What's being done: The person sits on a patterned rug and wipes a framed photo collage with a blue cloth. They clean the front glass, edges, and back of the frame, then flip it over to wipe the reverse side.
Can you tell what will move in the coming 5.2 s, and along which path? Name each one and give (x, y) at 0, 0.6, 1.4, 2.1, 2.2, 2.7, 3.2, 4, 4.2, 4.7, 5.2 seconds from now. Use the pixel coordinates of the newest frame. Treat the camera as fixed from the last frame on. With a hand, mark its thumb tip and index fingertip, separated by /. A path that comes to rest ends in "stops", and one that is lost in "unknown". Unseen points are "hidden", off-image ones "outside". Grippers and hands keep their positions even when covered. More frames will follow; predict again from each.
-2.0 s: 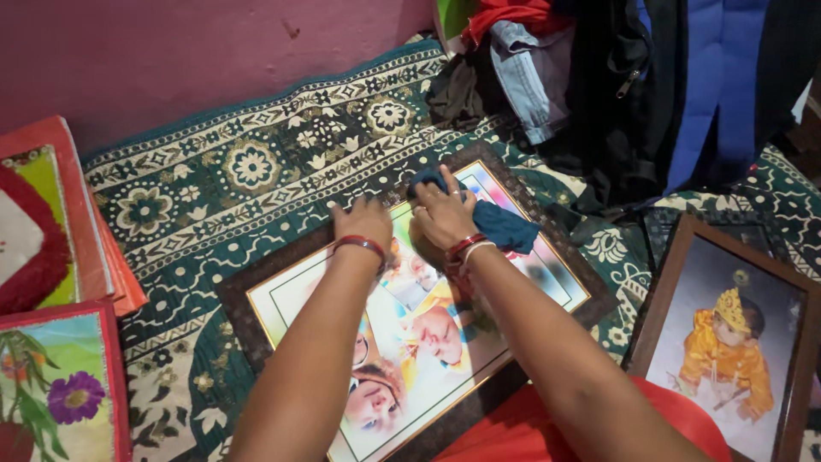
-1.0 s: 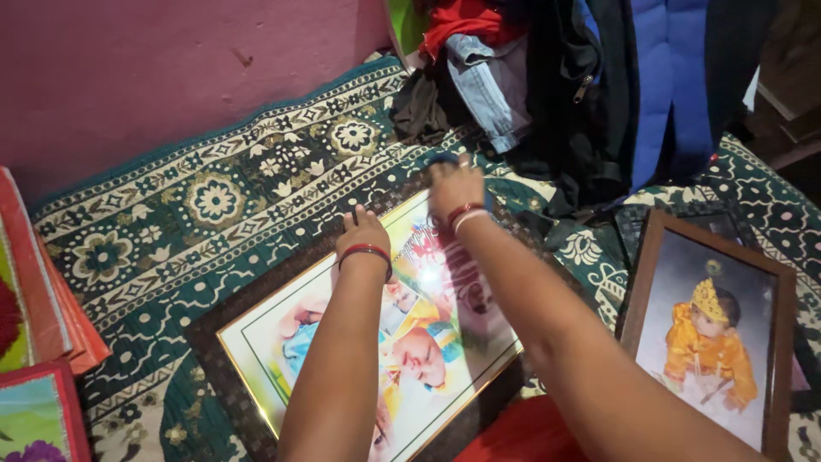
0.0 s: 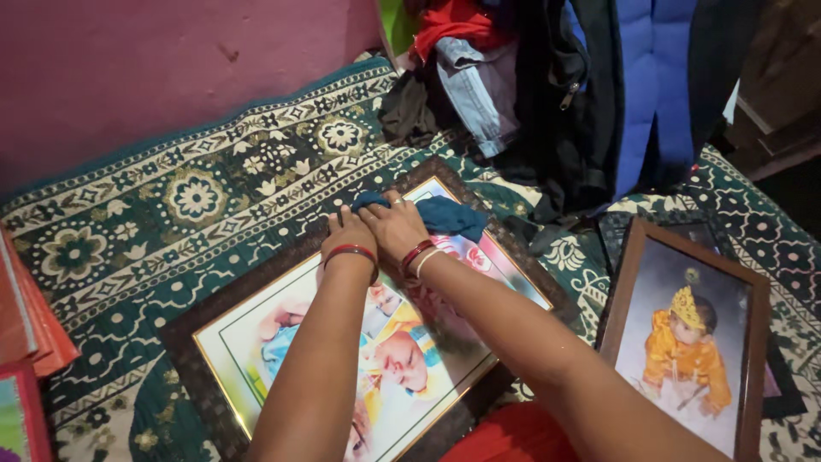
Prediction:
dark-framed baby photo collage: (372, 327) (378, 325) (384, 312) (390, 309) (395, 306) (397, 322) (392, 324) (391, 324) (383, 330) (377, 339) (393, 331)
dark blue wiping cloth: (434, 213) (476, 199) (547, 282) (456, 215) (453, 213) (438, 184) (446, 249) (385, 227) (386, 233) (344, 309) (330, 321)
left hand: (375, 270)/(357, 211) (381, 276)/(361, 210) (388, 273)/(359, 230) (381, 293)/(354, 247) (367, 301)/(335, 242) (270, 373)/(256, 271) (246, 379)/(259, 271) (237, 392)/(232, 288) (221, 397)/(231, 292) (208, 394)/(231, 297) (227, 360)/(230, 296)
right hand: (371, 225)/(364, 214) (438, 183)/(451, 170) (505, 282)/(513, 272) (439, 239)/(454, 203) (432, 240)/(451, 201) (413, 205)/(429, 180) (377, 236)/(382, 214) (370, 245)/(371, 233) (362, 247)/(365, 227) (259, 315)/(262, 296) (240, 349)/(225, 336)

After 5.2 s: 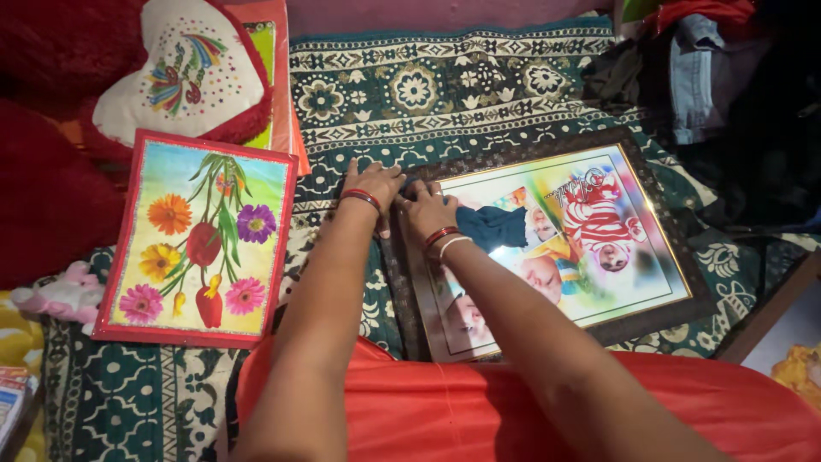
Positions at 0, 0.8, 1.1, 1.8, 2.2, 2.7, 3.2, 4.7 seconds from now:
dark-framed baby photo collage: (541, 249) (552, 249) (576, 270) (576, 270) (560, 247) (546, 234) (549, 239) (522, 237)
dark blue wiping cloth: (480, 225) (494, 274) (542, 256) (432, 233) (435, 226) (442, 233) (469, 245) (509, 172)
left hand: (385, 223)/(404, 175) (413, 217)/(421, 189) (489, 205)/(496, 199) (413, 163)/(406, 159) (440, 210)/(424, 177) (450, 244)/(442, 201) (471, 273)/(479, 233) (511, 189)/(515, 171)
right hand: (405, 216)/(395, 203) (507, 281)/(477, 254) (580, 250)/(555, 209) (598, 210)/(590, 182) (585, 222)/(578, 195) (558, 246)/(547, 215) (561, 256)/(545, 221) (586, 234)/(567, 222)

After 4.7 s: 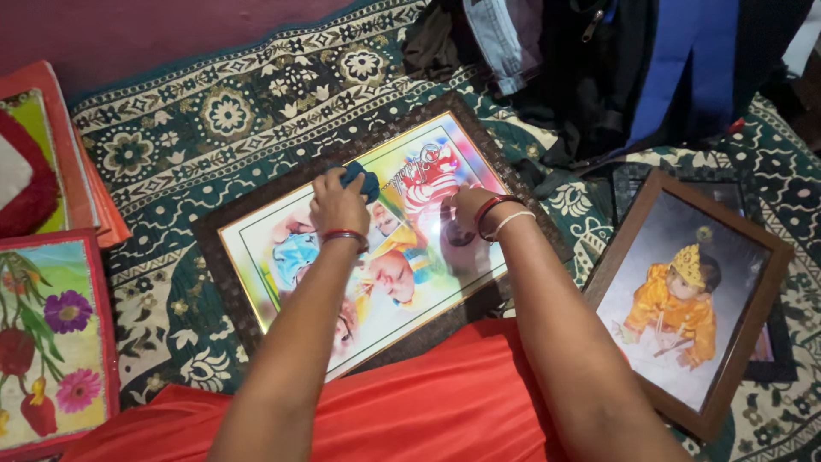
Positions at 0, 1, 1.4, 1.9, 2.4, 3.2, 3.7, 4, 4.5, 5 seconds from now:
dark-framed baby photo collage: (378, 246) (360, 246) (360, 246) (373, 247) (385, 243) (385, 243) (370, 246) (383, 238) (384, 244) (387, 247)
dark blue wiping cloth: (359, 182) (442, 164) (501, 223) (495, 244) (398, 308) (479, 276) (448, 234) (452, 272) (322, 325) (409, 284)
left hand: (366, 199)/(366, 180) (437, 184)/(449, 169) (494, 249)/(498, 243) (485, 265)/(503, 267) (385, 325)/(403, 329) (468, 289)/(490, 287) (439, 249)/(458, 240) (448, 297)/(463, 300) (296, 357)/(323, 358) (408, 306)/(430, 300)
right hand: (464, 217)/(447, 209) (502, 163)/(493, 137) (509, 151)/(506, 126) (509, 170)/(504, 144) (503, 174)/(495, 152) (493, 170)/(488, 146) (479, 156)/(477, 128) (471, 179)/(469, 152) (470, 189)/(467, 167) (471, 194)/(468, 170)

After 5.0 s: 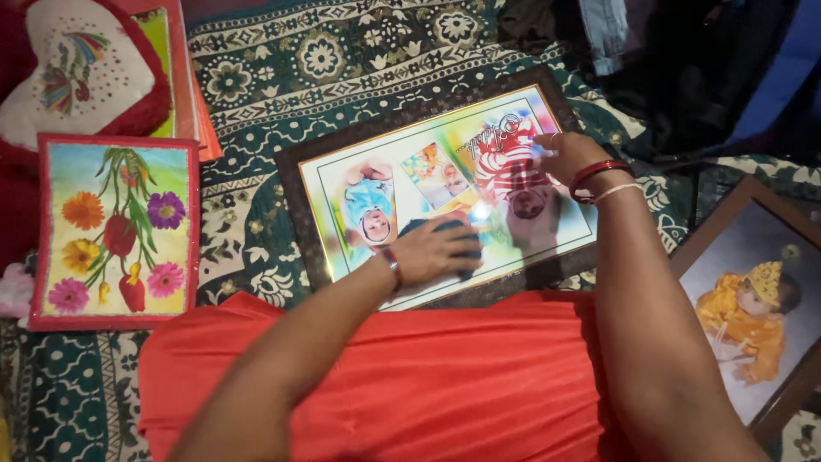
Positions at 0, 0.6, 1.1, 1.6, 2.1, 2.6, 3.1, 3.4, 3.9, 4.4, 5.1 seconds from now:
dark-framed baby photo collage: (449, 201) (437, 202) (445, 202) (447, 207) (447, 207) (446, 207) (430, 209) (424, 203) (444, 200) (436, 190) (443, 186)
dark blue wiping cloth: (459, 244) (366, 194) (411, 282) (361, 197) (439, 189) (443, 184) (450, 177) (407, 153) (309, 206) (352, 277) (559, 242)
left hand: (455, 266)/(478, 263) (354, 211)/(380, 193) (411, 282)/(417, 287) (363, 176)/(366, 154) (423, 172)/(421, 149) (339, 228)/(328, 180) (308, 260)/(289, 172) (291, 253)/(289, 174) (300, 202)/(306, 169) (320, 226)/(299, 163) (375, 221)/(380, 167)
right hand: (538, 166)/(538, 142) (528, 166)/(525, 142) (531, 175)/(529, 150) (511, 181)/(511, 154) (453, 187)/(439, 166) (444, 195)/(454, 179) (434, 185)/(463, 150) (392, 171)/(404, 137) (324, 240)/(299, 208) (368, 307)/(353, 311) (590, 256)/(571, 255)

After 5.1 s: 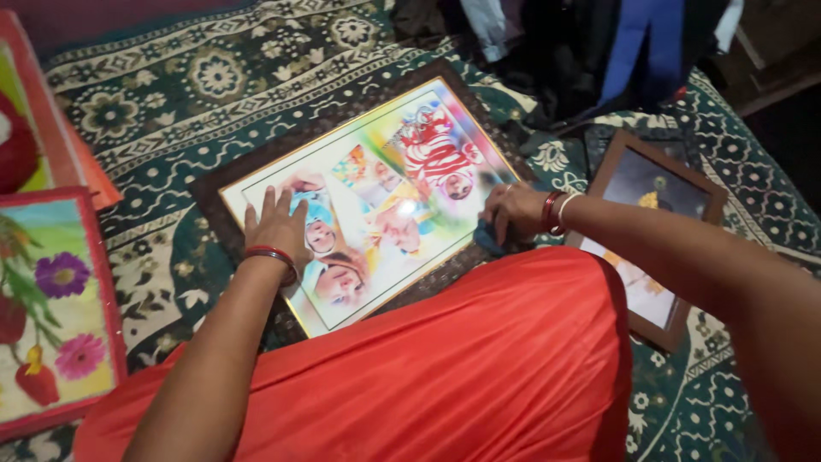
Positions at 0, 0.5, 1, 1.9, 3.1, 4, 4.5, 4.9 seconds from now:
dark-framed baby photo collage: (372, 205) (372, 210) (380, 216) (381, 219) (539, 288) (500, 308) (468, 164) (380, 207)
dark blue wiping cloth: (489, 232) (507, 152) (502, 155) (443, 156) (354, 159) (572, 168) (504, 90) (448, 197)
left hand: (311, 256)/(303, 200) (340, 257)/(337, 195) (287, 223)/(261, 193) (194, 184)/(199, 219) (157, 145)/(173, 173) (171, 188)/(199, 226) (1, 109)/(36, 128) (157, 237)/(145, 223)
right hand: (517, 238)/(502, 242) (514, 177)/(506, 151) (495, 187)/(499, 179) (453, 177)/(443, 142) (312, 225)/(221, 182) (568, 177)/(534, 117) (520, 88)/(490, 63) (446, 248)/(418, 236)

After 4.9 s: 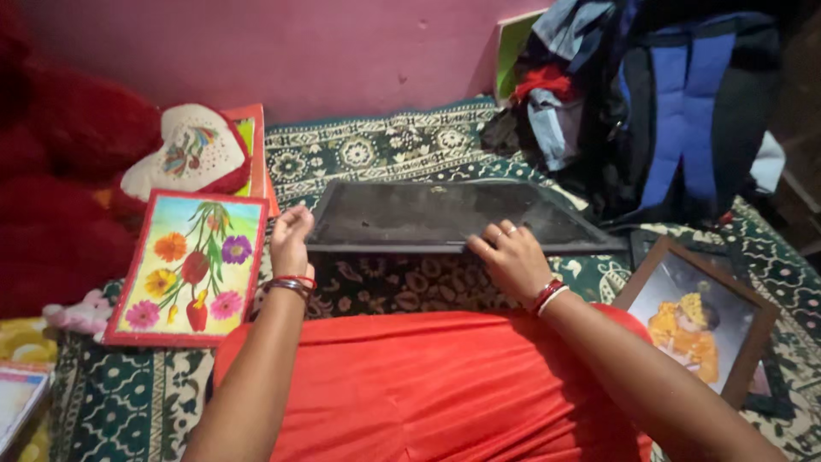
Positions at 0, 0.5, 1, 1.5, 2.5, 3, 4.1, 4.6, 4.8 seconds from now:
dark-framed baby photo collage: (449, 216) (426, 244) (433, 238) (431, 241) (429, 245) (426, 243) (425, 246) stops
dark blue wiping cloth: (495, 221) (467, 280) (464, 249) (397, 244) (329, 219) (359, 216) (367, 176) (363, 183) (384, 181)
left hand: (308, 217)/(303, 209) (324, 279)/(310, 263) (324, 263)/(316, 253) (313, 254)/(307, 242) (317, 238)/(315, 231) stops
right hand: (488, 256)/(469, 240) (464, 287)/(459, 261) (456, 253)/(471, 230) (392, 255)/(387, 238) (323, 219)/(309, 209) (321, 215)/(314, 203) (362, 180)/(360, 173) (356, 181)/(365, 178) (379, 186)/(383, 181)

